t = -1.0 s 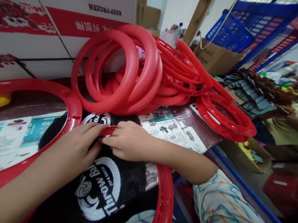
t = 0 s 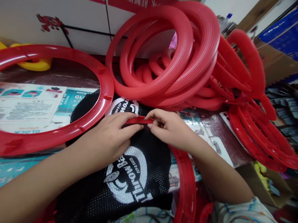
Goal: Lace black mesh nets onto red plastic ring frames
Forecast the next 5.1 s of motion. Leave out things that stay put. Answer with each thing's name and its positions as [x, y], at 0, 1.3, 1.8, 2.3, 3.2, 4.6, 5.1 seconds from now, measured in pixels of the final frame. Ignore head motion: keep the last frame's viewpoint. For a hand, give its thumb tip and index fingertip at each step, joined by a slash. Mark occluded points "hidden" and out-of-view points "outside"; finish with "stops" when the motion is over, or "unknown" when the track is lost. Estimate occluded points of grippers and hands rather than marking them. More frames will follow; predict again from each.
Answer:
red plastic ring frame: [187, 180] [159, 157] [176, 183] [178, 185] [180, 182] stops
black mesh net with Throw Ball logo: [124, 170] [129, 169] [108, 179] [112, 178] [115, 173] [113, 173] [116, 174]
left hand: [126, 132]/[143, 125] [121, 122]/[136, 110] [114, 128]/[127, 114] [122, 134]/[139, 126] [123, 134]/[138, 125] [117, 128]/[128, 122] [124, 131]/[142, 123]
right hand: [152, 124]/[146, 122] [144, 133]/[144, 111] [143, 135]/[134, 125] [148, 129]/[142, 129] [147, 129]/[144, 128] [149, 128]/[141, 122] [152, 127]/[144, 123]

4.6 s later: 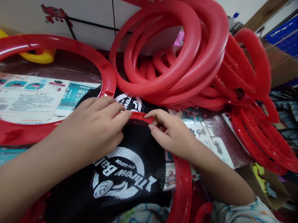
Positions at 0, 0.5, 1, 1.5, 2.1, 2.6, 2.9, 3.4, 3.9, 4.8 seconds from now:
red plastic ring frame: [183, 180] [185, 179] [185, 178] [185, 177] [191, 181] [191, 179] [191, 182] [191, 181] [190, 181] [191, 183]
black mesh net with Throw Ball logo: [116, 168] [119, 170] [120, 169] [119, 167] [124, 168] [126, 167] [126, 167] [125, 167] [124, 168] [123, 174]
left hand: [121, 124]/[131, 119] [127, 127]/[146, 121] [128, 130]/[147, 122] [126, 125]/[143, 117] [121, 126]/[133, 117] [129, 127]/[144, 118] [129, 128]/[144, 117] [130, 128]/[144, 116] [129, 126]/[141, 117] [130, 129]/[145, 120]
right hand: [153, 125]/[145, 119] [155, 125]/[147, 121] [157, 126]/[150, 123] [152, 125]/[148, 120] [151, 122]/[147, 120] [154, 116]/[148, 112] [154, 116]/[148, 111] [153, 115]/[147, 109] [150, 120]/[146, 113] [155, 122]/[150, 119]

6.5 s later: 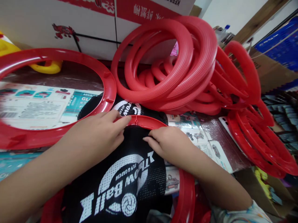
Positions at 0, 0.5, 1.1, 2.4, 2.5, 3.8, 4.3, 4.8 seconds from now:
red plastic ring frame: [186, 189] [187, 195] [188, 188] [187, 182] stops
black mesh net with Throw Ball logo: [119, 181] [120, 181] [121, 180] [124, 174] [125, 175] [127, 176] [129, 173] [129, 174]
left hand: [119, 128]/[127, 121] [133, 127]/[137, 119] [132, 129]/[140, 119] [133, 130]/[142, 121] [133, 131]/[143, 121] [124, 128]/[137, 120] [129, 127]/[142, 119] [130, 129]/[139, 121]
right hand: [145, 138]/[153, 141] [142, 138]/[146, 136] [147, 132]/[150, 136] [150, 121]/[141, 120] [149, 121]/[143, 122] [151, 122]/[142, 123] [147, 119]/[143, 119] [148, 119]/[141, 120]

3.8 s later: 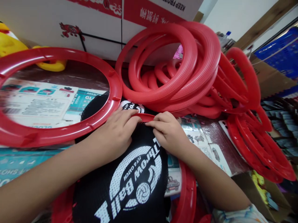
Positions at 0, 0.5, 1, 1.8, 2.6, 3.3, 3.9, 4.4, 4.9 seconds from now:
black mesh net with Throw Ball logo: [129, 178] [131, 174] [130, 175] [125, 182] [132, 179] [131, 183] [125, 184] [127, 182] [129, 181]
left hand: [127, 129]/[139, 122] [132, 128]/[144, 121] [133, 130]/[142, 122] [133, 128]/[137, 121] [133, 132]/[144, 123] [135, 131]/[137, 129] [133, 124]/[133, 121] [135, 127]/[139, 125] [136, 129]/[141, 127]
right hand: [154, 124]/[145, 125] [150, 121]/[146, 120] [150, 121]/[143, 121] [149, 135]/[139, 123] [154, 122]/[145, 117] [151, 128]/[145, 124] [144, 139]/[136, 133] [149, 139]/[142, 129] [153, 129]/[142, 127]

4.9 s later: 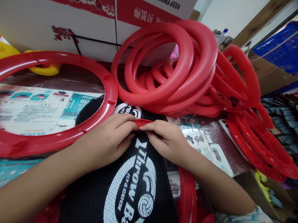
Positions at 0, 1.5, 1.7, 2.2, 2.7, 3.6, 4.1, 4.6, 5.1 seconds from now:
black mesh net with Throw Ball logo: [126, 188] [132, 186] [127, 189] [127, 187] [132, 184] [131, 185] [125, 193] [127, 190] [131, 187]
left hand: [133, 132]/[138, 130] [137, 135]/[142, 128] [129, 134]/[131, 131] [131, 134]/[136, 122] [134, 134]/[141, 129] [133, 135]/[140, 126] [123, 135]/[126, 134] [126, 135]/[136, 130] [126, 134]/[139, 130]
right hand: [150, 132]/[139, 130] [149, 125]/[138, 119] [143, 138]/[132, 131] [149, 131]/[139, 117] [149, 123]/[143, 116] [148, 124]/[141, 116] [139, 144]/[132, 135] [150, 130]/[140, 113] [150, 126]/[141, 114]

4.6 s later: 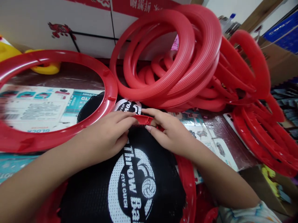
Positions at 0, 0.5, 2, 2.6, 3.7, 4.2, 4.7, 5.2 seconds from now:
red plastic ring frame: [188, 183] [190, 180] [190, 181] [190, 185] [190, 182] [191, 183] [193, 185] [193, 191]
black mesh net with Throw Ball logo: [129, 183] [132, 180] [132, 179] [127, 183] [133, 180] stops
left hand: [125, 131]/[136, 126] [126, 129]/[140, 125] [134, 136]/[142, 124] [128, 130]/[134, 124] [131, 133]/[144, 124] [130, 133]/[143, 122] [131, 133]/[142, 121] [133, 132]/[142, 123]
right hand: [150, 124]/[139, 108] [150, 121]/[141, 109] [150, 120]/[143, 105] [151, 119]/[150, 114] [149, 119]/[151, 124] [149, 118]/[151, 122] [147, 117]/[150, 122] [146, 116]/[148, 119]

